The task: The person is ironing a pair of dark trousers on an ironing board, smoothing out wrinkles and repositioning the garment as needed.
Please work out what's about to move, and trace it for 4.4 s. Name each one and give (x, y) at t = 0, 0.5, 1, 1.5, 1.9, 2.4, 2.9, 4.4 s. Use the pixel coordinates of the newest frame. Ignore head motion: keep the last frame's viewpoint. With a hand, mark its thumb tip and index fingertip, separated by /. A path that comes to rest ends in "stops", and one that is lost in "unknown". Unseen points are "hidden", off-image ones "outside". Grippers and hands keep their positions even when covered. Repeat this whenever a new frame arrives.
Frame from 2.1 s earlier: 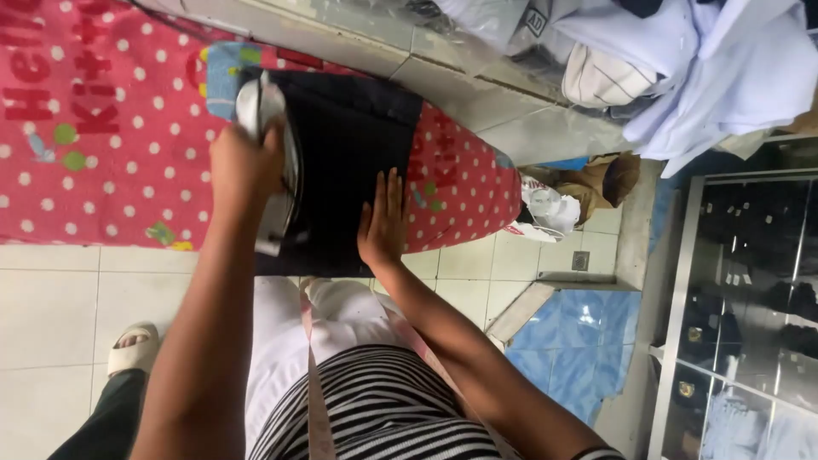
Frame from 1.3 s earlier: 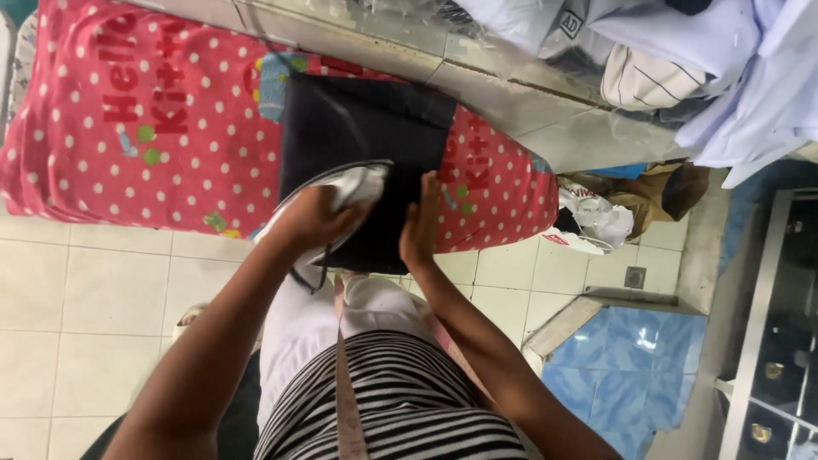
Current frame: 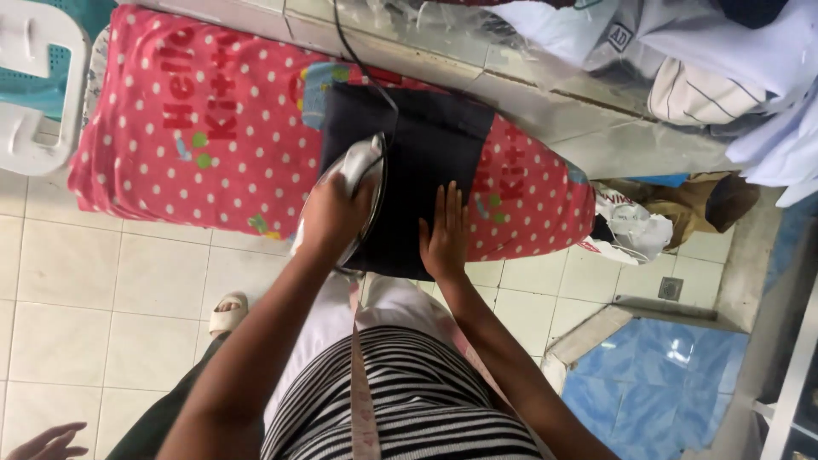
white corded clothes iron: (345, 201) (352, 181) (431, 189) (395, 235) (326, 233) (169, 200) (35, 92) (10, 89)
folded dark trousers: (403, 179) (403, 179) (403, 179) (403, 179) (403, 179) (403, 179) (403, 179) (371, 186)
left hand: (373, 176)/(350, 186) (379, 157)/(360, 170) (492, 196)/(463, 187) (448, 263)/(425, 246) (371, 255)/(345, 253) (167, 173)/(147, 197) outside (280, 152)/(321, 173)
right hand: (421, 218)/(440, 188) (420, 224)/(444, 192) (503, 270)/(534, 249) (529, 268)/(553, 249) (453, 227)/(473, 197) (381, 210)/(403, 175) (368, 207)/(400, 168) (395, 206)/(405, 159)

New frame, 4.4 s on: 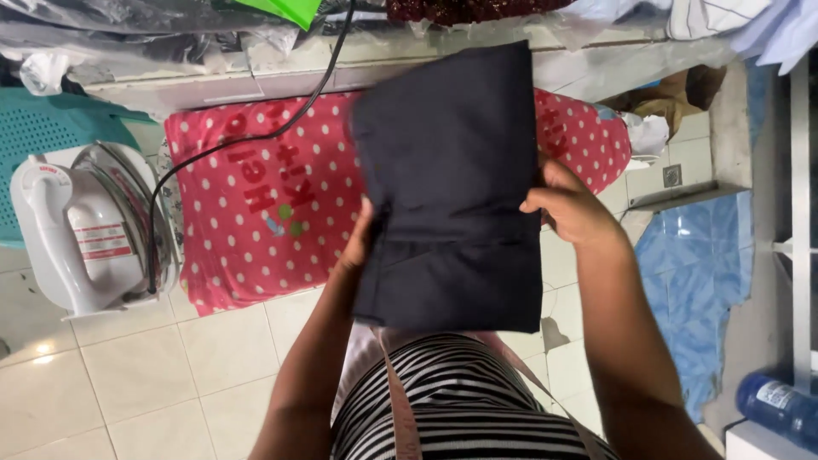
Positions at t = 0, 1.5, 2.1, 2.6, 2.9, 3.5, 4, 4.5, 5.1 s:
white corded clothes iron: (89, 233) (89, 233) (89, 233) (89, 233) (89, 233) (89, 233) (89, 233) (89, 233) (143, 255)
folded dark trousers: (447, 192) (417, 196) (410, 180) (417, 183) (421, 178) (429, 186) stops
left hand: (365, 194)/(391, 197) (410, 163)/(419, 127) (303, 191)/(307, 199) (333, 187)/(325, 205) (330, 195)/(314, 192) (403, 200)/(388, 163) (200, 200)/(158, 172) (52, 208)/(54, 210) (107, 221)/(134, 257)
right hand: (521, 202)/(508, 159) (427, 258)/(419, 260) (500, 209)/(500, 217) (501, 210)/(498, 219) (494, 204)/(510, 190) (447, 207)/(469, 170) (447, 206)/(469, 170) (449, 204)/(473, 171) (453, 210)/(477, 175)

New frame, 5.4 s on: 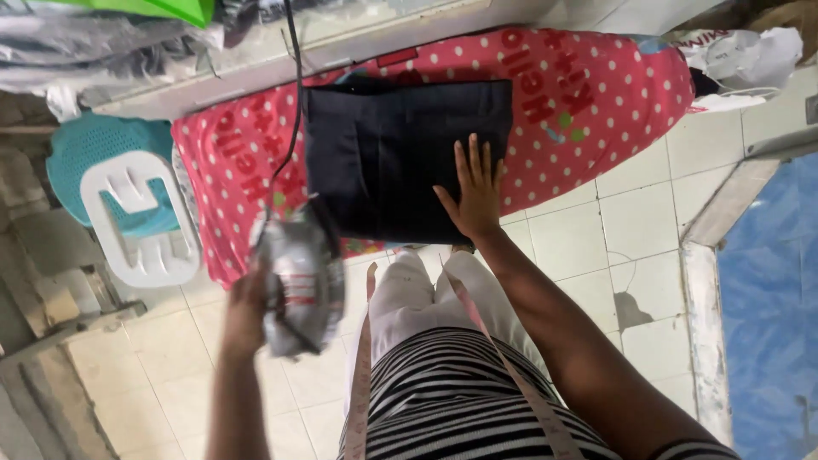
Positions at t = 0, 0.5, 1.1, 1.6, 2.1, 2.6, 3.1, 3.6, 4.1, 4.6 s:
white corded clothes iron: (300, 281) (341, 228) (333, 195) (338, 174) (351, 153) (349, 182) (348, 196) (345, 212) stops
left hand: (271, 307)/(265, 255) (337, 223)/(334, 238) (334, 193)/(328, 214) (338, 171)/(326, 195) (360, 135)/(350, 161) (346, 172)/(343, 194) (343, 195)/(338, 210) (341, 206)/(338, 224) (335, 198)/(330, 227) (336, 208)/(333, 232)
right hand: (433, 186)/(457, 143) (416, 175)/(437, 129) (415, 174)/(434, 130) (419, 177)/(437, 132) (415, 175)/(435, 132) (418, 177)/(439, 133) (418, 177)/(439, 133) (476, 252)/(491, 249) (476, 247)/(489, 245) (479, 243)/(491, 239)

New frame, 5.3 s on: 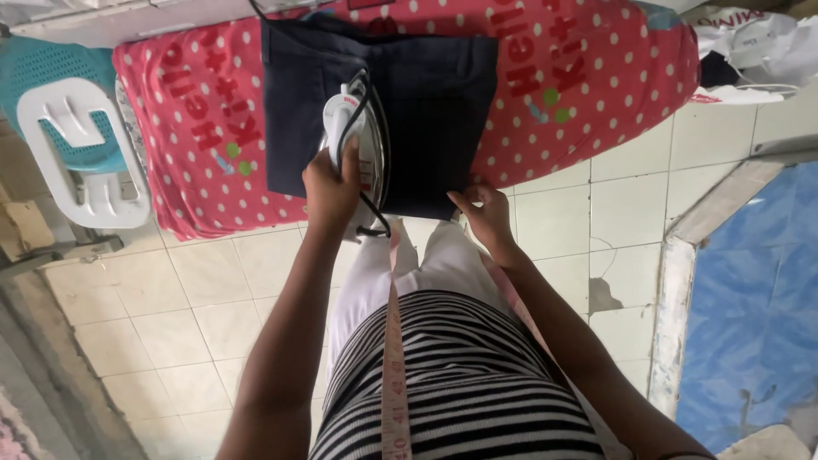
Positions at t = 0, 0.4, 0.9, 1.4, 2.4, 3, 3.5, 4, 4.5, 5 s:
white corded clothes iron: (357, 153) (376, 172) (418, 176) (432, 167) (421, 209) (294, 173) (291, 146) (292, 137) (285, 188) (369, 176)
left hand: (353, 143)/(348, 172) (389, 174)/(374, 193) (447, 176)/(427, 195) (467, 166)/(437, 176) (438, 193)/(419, 209) (291, 167)/(286, 194) (284, 137)/(276, 162) (281, 131)/(273, 158) (274, 176)/(270, 211) (374, 172)/(356, 201)
right hand: (449, 192)/(461, 199) (449, 191)/(461, 202) (452, 200)/(460, 203) (498, 207)/(498, 205) (514, 165)/(510, 141) (381, 175)/(409, 126) (379, 177)/(407, 127) (381, 176)/(406, 127) (383, 179)/(409, 130) (436, 166)/(464, 129)

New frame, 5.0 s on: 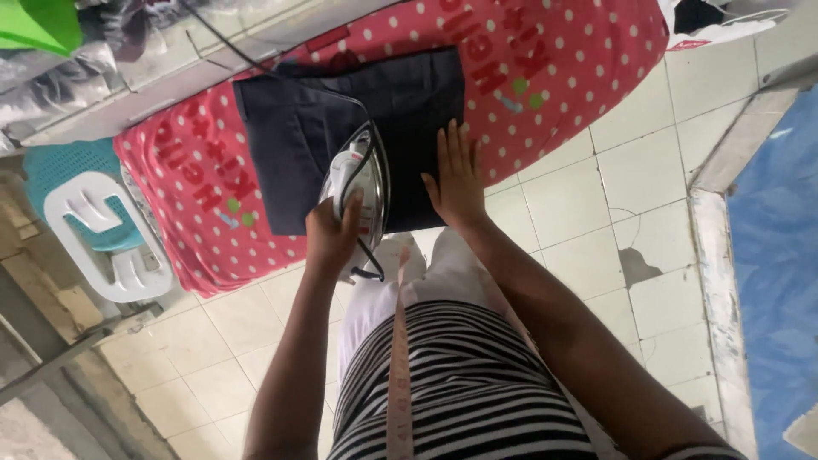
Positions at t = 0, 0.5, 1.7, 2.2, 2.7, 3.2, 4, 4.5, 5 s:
white corded clothes iron: (354, 198) (410, 161) (409, 220) (316, 243) (276, 194) (280, 123) (267, 178) (360, 161) (390, 97)
left hand: (358, 193)/(348, 224) (441, 153)/(415, 167) (440, 213)/(424, 232) (300, 238)/(312, 263) (260, 185)/(274, 211) (297, 103)/(287, 128) (264, 159)/(261, 193) (351, 145)/(348, 175) (391, 67)/(383, 108)
right hand: (421, 173)/(439, 131) (505, 197)/(521, 159) (558, 165)/(568, 133) (404, 168)/(414, 125) (385, 166)/(398, 121) (387, 165)/(398, 119) (386, 164)/(400, 120) (421, 120)/(431, 75) (426, 114)/(426, 75)

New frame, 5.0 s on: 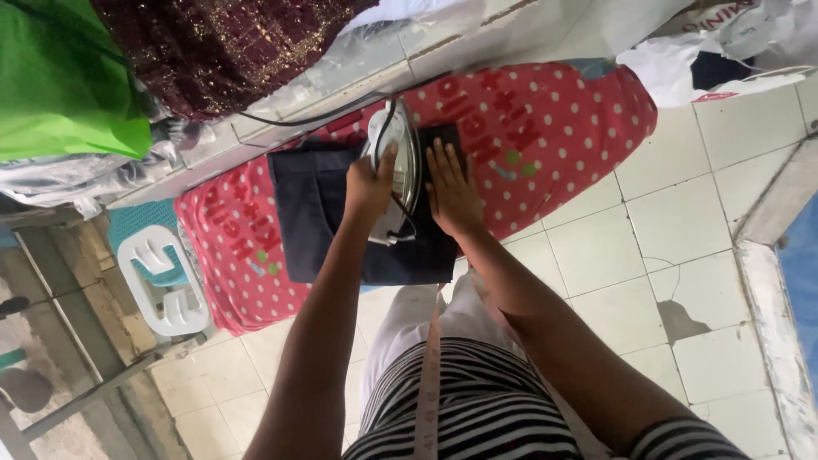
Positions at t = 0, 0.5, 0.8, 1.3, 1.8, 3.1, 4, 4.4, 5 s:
white corded clothes iron: (391, 170) (395, 173) (389, 216) (393, 267) (407, 276) (377, 326) (277, 256) (199, 308) (147, 310)
folded dark trousers: (366, 210) (366, 210) (366, 210) (366, 210) (366, 210) (366, 210) (366, 210) (390, 199) (370, 216)
left hand: (391, 147)/(386, 178) (404, 144)/(395, 171) (405, 195)/(395, 217) (417, 250)/(410, 269) (428, 259)/(423, 282) (364, 312)/(373, 319) (260, 235)/(272, 252) (189, 289)/(213, 306) (122, 301)/(130, 303)
right hand: (427, 181)/(426, 148) (440, 174)/(447, 141) (442, 177)/(449, 144) (438, 173)/(447, 140) (571, 256)/(589, 224) (458, 244)/(453, 210) (384, 246)/(382, 208) (441, 209)/(468, 202) (388, 237)/(437, 224)

